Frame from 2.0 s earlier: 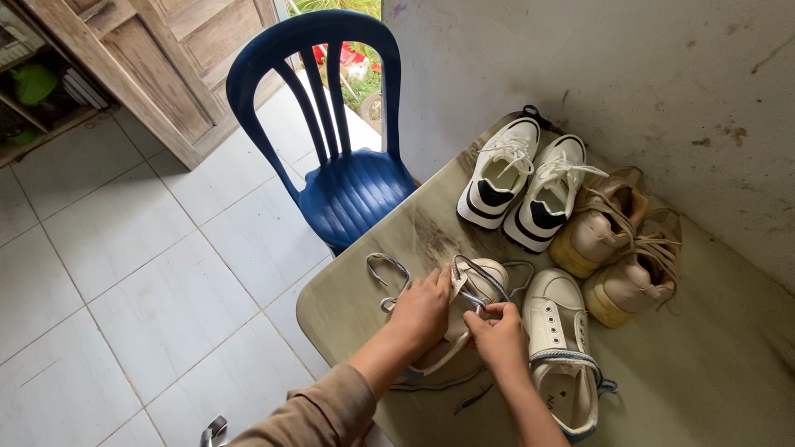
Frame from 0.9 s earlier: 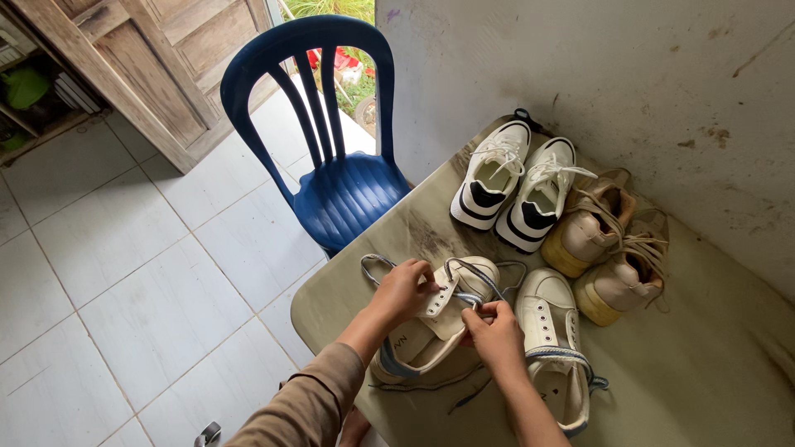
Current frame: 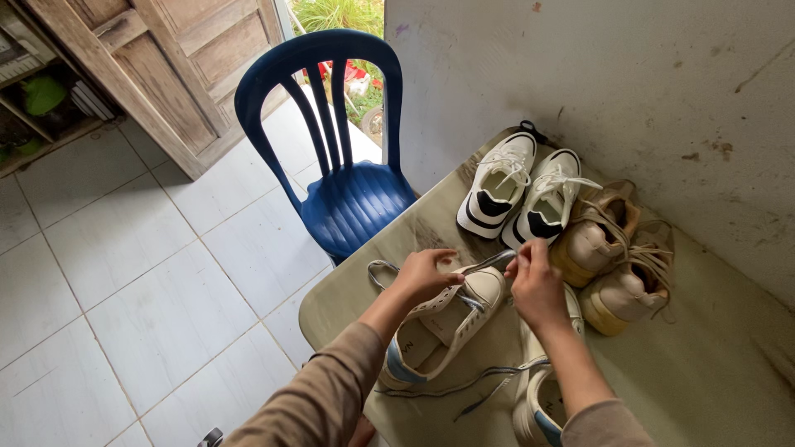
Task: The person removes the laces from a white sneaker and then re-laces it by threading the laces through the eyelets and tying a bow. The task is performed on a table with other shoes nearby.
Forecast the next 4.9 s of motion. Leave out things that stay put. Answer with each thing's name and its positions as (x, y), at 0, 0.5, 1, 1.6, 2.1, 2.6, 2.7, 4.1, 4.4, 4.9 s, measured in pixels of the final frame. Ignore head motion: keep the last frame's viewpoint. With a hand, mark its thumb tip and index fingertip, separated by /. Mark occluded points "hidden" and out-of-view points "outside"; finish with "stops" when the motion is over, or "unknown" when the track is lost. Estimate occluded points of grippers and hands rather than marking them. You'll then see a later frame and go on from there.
white sneaker with blue heel: (442, 328) (446, 317) (448, 320) (442, 315) (442, 313) (440, 310) (443, 309) (444, 300) (465, 308) (465, 308)
blue-grey striped shoelace: (478, 266) (475, 249) (477, 246) (472, 255) (469, 241) (479, 253) (482, 250) (487, 294) (464, 280) (521, 277)
left hand: (461, 278)/(453, 251) (458, 261)/(461, 252) (459, 269)/(449, 265) (448, 257)/(457, 245) (446, 261)/(443, 256) (455, 295)/(452, 244) (454, 308)/(448, 255) (453, 278)/(458, 249) (543, 293)/(532, 317) (495, 211)/(501, 247)
right hand: (521, 256)/(519, 254) (495, 246)/(494, 240) (511, 241)/(507, 243) (519, 221)/(524, 217) (488, 237)/(488, 231) (530, 225)/(534, 222) (529, 228)/(531, 223) (540, 342)/(546, 343) (519, 328)/(531, 328) (551, 338)/(558, 338)

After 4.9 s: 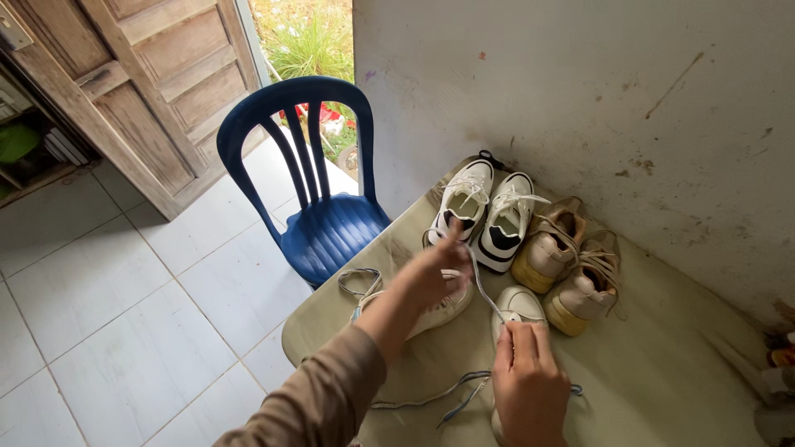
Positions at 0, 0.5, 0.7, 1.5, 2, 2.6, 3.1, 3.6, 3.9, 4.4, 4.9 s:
white sneaker with blue heel: (435, 313) (435, 313) (435, 313) (435, 313) (435, 313) (393, 293) (395, 301) (397, 306) stops
blue-grey striped shoelace: (479, 283) (485, 283) (499, 274) (495, 269) (469, 257) (424, 282) (427, 296) (427, 297) (431, 296) (436, 305) (436, 306)
left hand: (454, 226)/(462, 259) (484, 248)/(493, 251) (479, 225)/(491, 225) (478, 215)/(490, 214) (463, 202)/(471, 201) (430, 325)/(408, 306) (413, 322)/(415, 310) (415, 322)/(411, 312) (413, 334)/(408, 325) (427, 330)/(422, 329) (415, 341)/(414, 336)
right hand: (505, 332)/(510, 331) (497, 343)/(503, 336) (535, 342)/(546, 335) (524, 336)/(527, 332) (499, 339)/(480, 326) (435, 291)/(430, 288) (432, 314)/(428, 312) (432, 320)/(430, 320) (433, 325)/(435, 323) (439, 323)/(438, 321) (444, 299)/(442, 295)

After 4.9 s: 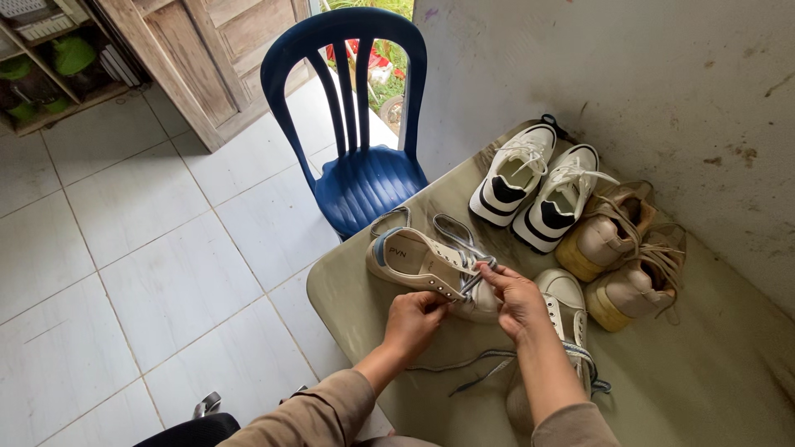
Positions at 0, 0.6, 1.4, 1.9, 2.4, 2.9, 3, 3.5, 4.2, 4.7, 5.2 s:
blue-grey striped shoelace: (475, 273) (474, 284) (470, 285) (471, 285) (467, 289) (467, 286) (466, 290) (467, 289) (464, 289) stops
left hand: (449, 306)/(448, 301) (446, 309)/(442, 307) (435, 318)/(434, 311) (435, 334)/(420, 329) (447, 321)/(441, 318) (446, 298)/(448, 317) (449, 292)/(458, 305) (422, 327)/(421, 327) (429, 345)/(426, 339) (464, 311)/(452, 316) (408, 348)/(395, 339)
right hand: (484, 267)/(481, 263) (494, 274)/(487, 272) (486, 279)/(483, 276) (476, 286)/(475, 278) (474, 285)/(473, 280) (471, 285)/(470, 278) (472, 286)/(471, 279) (467, 287)/(467, 284) (466, 292)/(464, 289) (471, 282)/(470, 279) (485, 277)/(478, 272)

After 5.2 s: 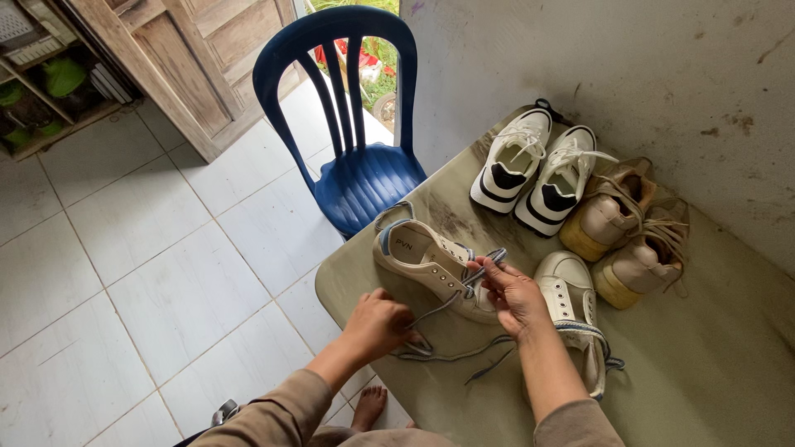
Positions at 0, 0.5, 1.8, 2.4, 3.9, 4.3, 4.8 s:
white sneaker with blue heel: (435, 267) (435, 267) (437, 271) (441, 271) (455, 280) stops
blue-grey striped shoelace: (470, 282) (467, 289) (467, 290) (471, 285) (483, 243) (501, 225) (485, 276)
left hand: (417, 337)/(404, 330) (430, 319)/(424, 318) (454, 310)/(447, 308) (446, 291)/(423, 290) (461, 227)/(449, 230) (484, 241)/(483, 235) (521, 223)/(518, 223)
right hand: (488, 263)/(482, 258) (501, 261)/(492, 260) (479, 280)/(481, 271) (490, 278)/(496, 272) (510, 198)/(500, 200) (541, 193)/(530, 191) (555, 189)/(537, 189)

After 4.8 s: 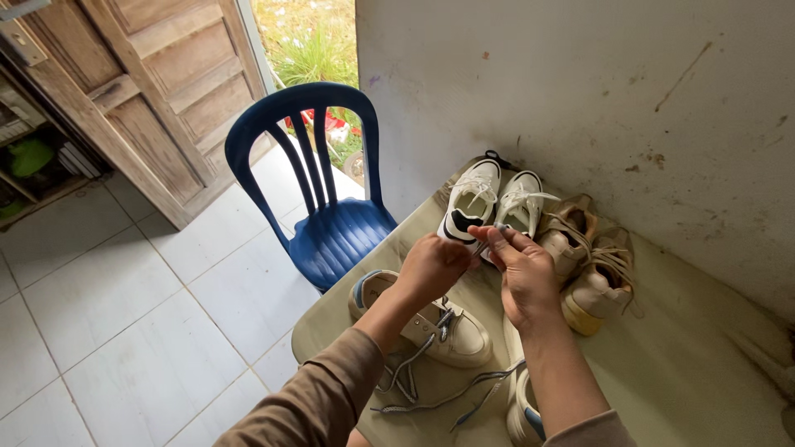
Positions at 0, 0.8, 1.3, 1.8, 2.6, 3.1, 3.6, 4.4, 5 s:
white sneaker with blue heel: (429, 323) (429, 323) (429, 323) (429, 323) (429, 323) (419, 319) (413, 318) (408, 311) (411, 309)
blue-grey striped shoelace: (446, 313) (457, 279) (447, 315) (446, 310) (466, 290) (442, 316) (437, 327) (438, 327) (440, 314)
left hand: (473, 261)/(471, 262) (449, 291)/(453, 287) (481, 278)/(475, 259) (480, 267)/(481, 256) (472, 267)/(470, 256) (417, 333)/(415, 304) (414, 328)/(411, 313) (428, 332)/(411, 328) (422, 323)/(414, 325)
right hand: (495, 230)/(481, 231) (488, 240)/(478, 242) (475, 244)/(472, 238) (473, 249)/(473, 239) (514, 243)/(509, 241) (463, 309)/(460, 304) (443, 322)/(429, 314) (437, 318)/(427, 308) (451, 303)/(450, 316)

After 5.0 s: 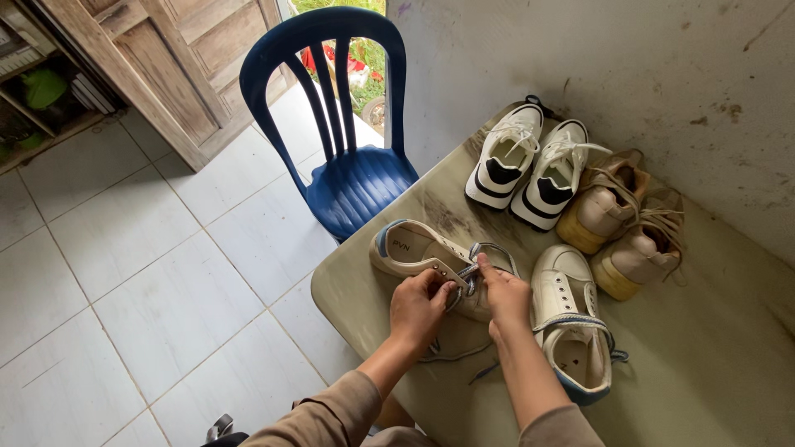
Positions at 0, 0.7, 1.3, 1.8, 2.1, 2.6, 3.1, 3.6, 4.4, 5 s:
blue-grey striped shoelace: (470, 272) (468, 274) (468, 279) (466, 276) (461, 280) (467, 279) (461, 283) (454, 289) (461, 280) (465, 285)
left hand: (452, 281)/(443, 282) (440, 324)/(439, 316) (429, 315)/(426, 316) (451, 296)/(437, 297) (408, 316)/(405, 312) (447, 296)/(441, 296) (441, 310)/(420, 298) (410, 331)/(405, 327) (424, 304)/(425, 301) (454, 278)/(449, 302)
right hand: (480, 260)/(477, 274) (490, 259)/(487, 251) (497, 258)/(492, 255) (493, 262)/(485, 260) (494, 262)/(486, 260) (494, 263)/(484, 261) (486, 263)/(479, 260) (483, 269)/(480, 258) (483, 269)/(478, 260) (465, 303)/(458, 303)

